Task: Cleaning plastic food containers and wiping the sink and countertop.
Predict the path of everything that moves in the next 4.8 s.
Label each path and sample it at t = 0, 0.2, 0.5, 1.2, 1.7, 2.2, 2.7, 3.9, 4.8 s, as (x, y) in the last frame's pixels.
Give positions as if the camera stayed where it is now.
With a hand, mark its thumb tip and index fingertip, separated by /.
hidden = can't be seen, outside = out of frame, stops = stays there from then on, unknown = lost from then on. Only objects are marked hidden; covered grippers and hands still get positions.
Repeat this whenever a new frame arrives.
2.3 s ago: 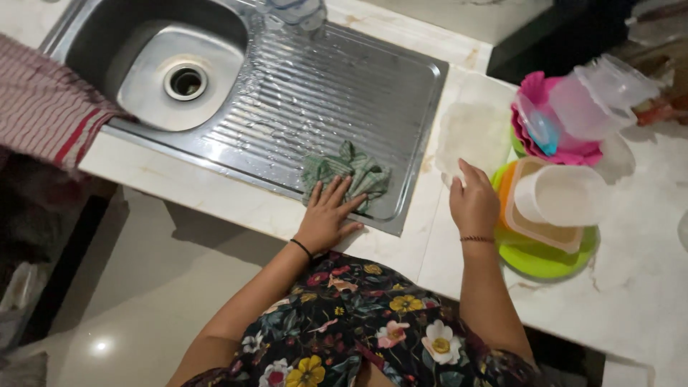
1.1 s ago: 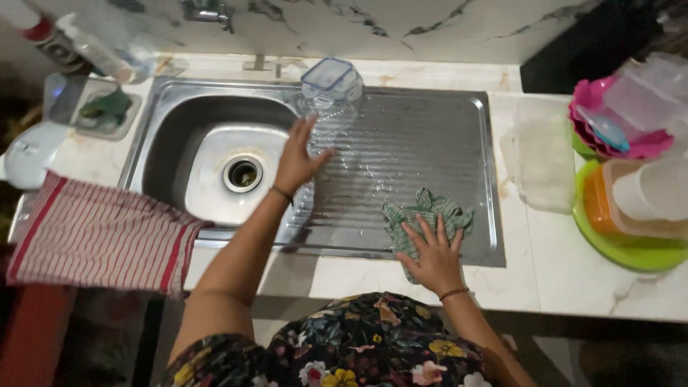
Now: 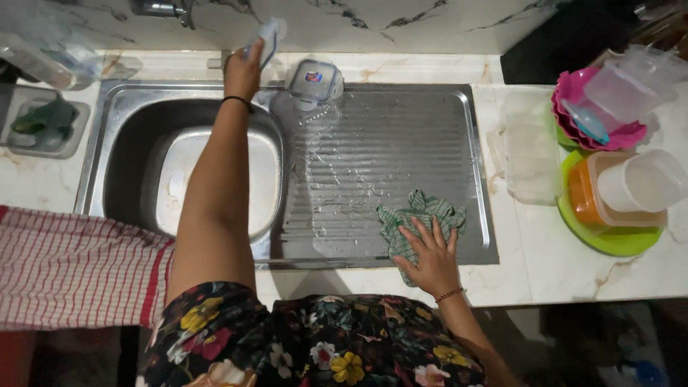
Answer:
green checked dish cloth: (421, 221) (418, 216) (403, 218) (352, 227) (349, 233) (353, 221) (346, 217) (349, 224) (352, 231)
clear lid with blue seal: (265, 43) (249, 52) (279, 150) (323, 232) (324, 226) (321, 245) (324, 234) (316, 224) (321, 225)
left hand: (262, 41)/(255, 53) (218, 49)/(241, 51) (246, 157)/(266, 141) (303, 235)/(331, 227) (294, 237)/(318, 220) (298, 238)/(322, 229) (309, 235)/(322, 225) (294, 236)/(304, 221) (297, 241)/(308, 226)
right hand: (393, 258)/(401, 229) (398, 247)/(403, 227) (416, 225)/(416, 214) (330, 270)/(326, 237) (336, 279)/(323, 260) (316, 235)/(303, 215) (318, 252)/(300, 230) (322, 264)/(318, 250) (318, 296)/(312, 255)

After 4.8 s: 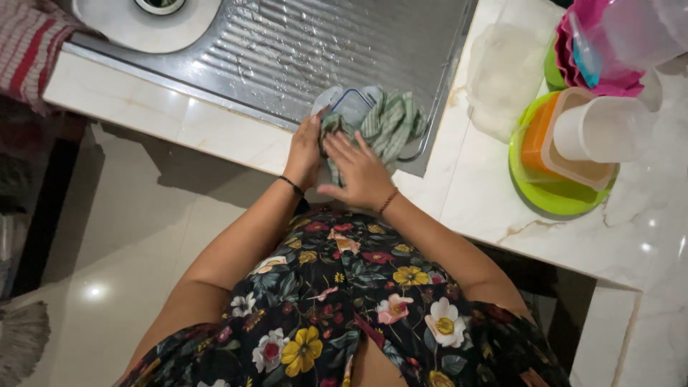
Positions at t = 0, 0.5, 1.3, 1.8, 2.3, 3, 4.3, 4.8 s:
green checked dish cloth: (382, 129) (394, 128) (399, 125) (391, 136) (408, 136) (385, 134) (407, 126) (403, 125)
clear lid with blue seal: (348, 112) (351, 141) (356, 120) (359, 116) (364, 132) (357, 112) (349, 102) (352, 109)
left hand: (315, 119)/(330, 109) (327, 140)/(317, 101) (337, 127)/(336, 104) (329, 132)/(331, 116) (352, 147)/(353, 116) (303, 113)/(338, 99) (317, 110)/(314, 81) (337, 123)/(340, 98)
right hand: (322, 181)/(328, 138) (373, 166)/(366, 155) (376, 129)/(382, 112) (329, 180)/(340, 118) (365, 143)/(376, 94) (318, 188)/(329, 124) (359, 153)/(386, 100) (345, 165)/(373, 97)

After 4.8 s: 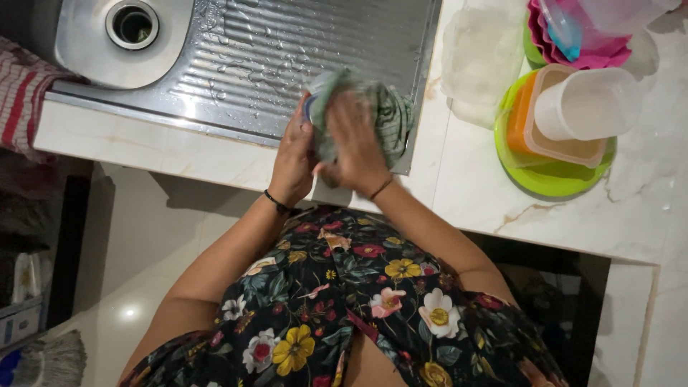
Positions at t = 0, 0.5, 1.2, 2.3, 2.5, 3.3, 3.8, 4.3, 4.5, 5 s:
green checked dish cloth: (371, 116) (376, 132) (388, 123) (363, 125) (360, 121) (368, 123) (359, 121) (370, 128) (374, 122) (376, 125)
clear lid with blue seal: (320, 108) (332, 141) (321, 113) (327, 85) (329, 80) (302, 77) (310, 63) (313, 81) (311, 87) (325, 90)
left hand: (306, 122)/(309, 98) (318, 140)/(324, 117) (302, 91)/(314, 74) (298, 62)/(319, 50) (294, 56)/(318, 45) (270, 41)/(296, 27) (267, 26)/(288, 7) (275, 35)/(300, 24) (274, 38)/(289, 19) (302, 77)/(319, 64)
right hand: (318, 163)/(338, 92) (326, 146)/(329, 96) (374, 161)/(369, 156) (265, 146)/(301, 86) (268, 129)/(314, 79) (317, 105)/(348, 71) (267, 129)/(288, 82) (296, 131)/(306, 92) (332, 119)/(334, 103) (400, 108)/(410, 88)

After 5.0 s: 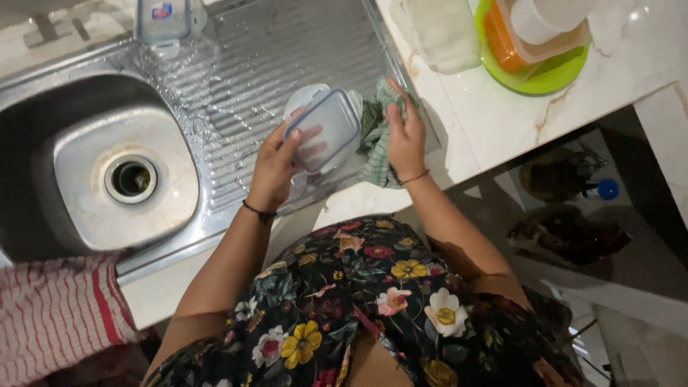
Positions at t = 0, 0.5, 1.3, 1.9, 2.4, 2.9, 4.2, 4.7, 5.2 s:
green checked dish cloth: (382, 131) (391, 123) (377, 133) (377, 133) (377, 133) (377, 133) (368, 149) (370, 154) (339, 152)
clear lid with blue seal: (323, 130) (330, 129) (367, 155) outside (381, 26) stops
clear lid with red-blue label: (163, 16) hidden hidden hidden hidden hidden (169, 23) (125, 22) (172, 105)
left hand: (299, 133)/(305, 113) (313, 136)/(320, 116) (303, 151)/(337, 138) (314, 172)/(336, 157) (308, 179)/(325, 165) (296, 182)/(315, 170) (221, 49)/(210, 16) (125, 7)/(128, 12) unknown
right hand: (392, 103)/(389, 82) (330, 162)/(337, 97) (391, 146)/(382, 140) (454, 1)/outside (456, 10)/(449, 7) (433, 58)/(452, 18) (351, 210)/(342, 188) (359, 211)/(349, 189) (351, 179)/(345, 156)

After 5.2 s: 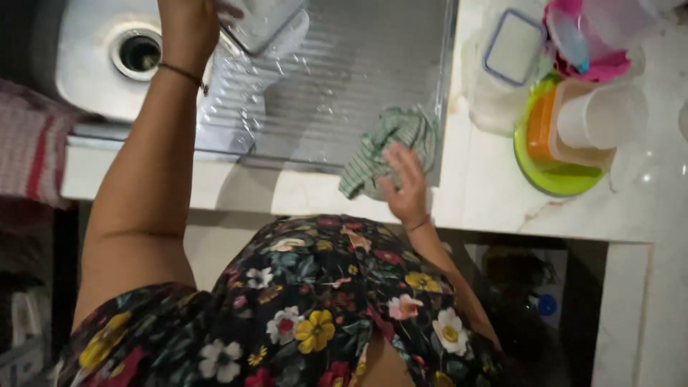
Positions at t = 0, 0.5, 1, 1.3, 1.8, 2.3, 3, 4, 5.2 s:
green checked dish cloth: (392, 148) (370, 161) (322, 167) (339, 158) (343, 156) (337, 162) (342, 153) (349, 176) (340, 153)
clear lid with red-blue label: (289, 28) (309, 148) (299, 153) (299, 162) (297, 158) (312, 171) (307, 175) (315, 177) (294, 142)
right hand: (379, 176)/(387, 153) (397, 152)/(403, 146) (317, 205)/(315, 191) (297, 216)/(309, 161) (303, 217)/(303, 162) (341, 162)/(337, 146) (306, 168)/(301, 135) (346, 131)/(346, 142) (326, 182)/(308, 163)

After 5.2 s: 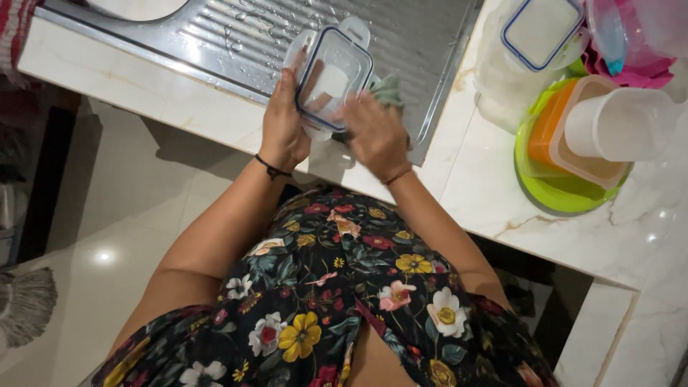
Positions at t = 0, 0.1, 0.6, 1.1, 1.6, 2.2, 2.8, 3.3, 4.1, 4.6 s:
green checked dish cloth: (385, 97) (389, 95) (374, 129) (396, 116) (393, 102) (385, 105) (415, 99) (414, 98) (402, 91) (409, 99)
clear lid with red-blue label: (334, 80) (333, 84) (377, 73) (331, 78) (338, 99) (343, 93) (363, 112) (347, 95) (354, 78) (355, 82)
left hand: (283, 70)/(302, 53) (283, 72)/(304, 57) (314, 103)/(312, 60) (306, 95)/(315, 76) (317, 103)/(333, 98) (325, 106)/(339, 100) (354, 138)/(361, 124) (327, 122)/(335, 104) (330, 97)/(347, 83) (319, 97)/(340, 83)
right hand: (356, 131)/(345, 105) (370, 121)/(361, 100) (408, 109)/(408, 86) (437, 86)/(442, 78) (342, 118)/(351, 79) (330, 154)/(337, 101) (370, 117)/(370, 66) (384, 116)/(391, 63) (367, 110)/(363, 87) (380, 102)/(377, 97)

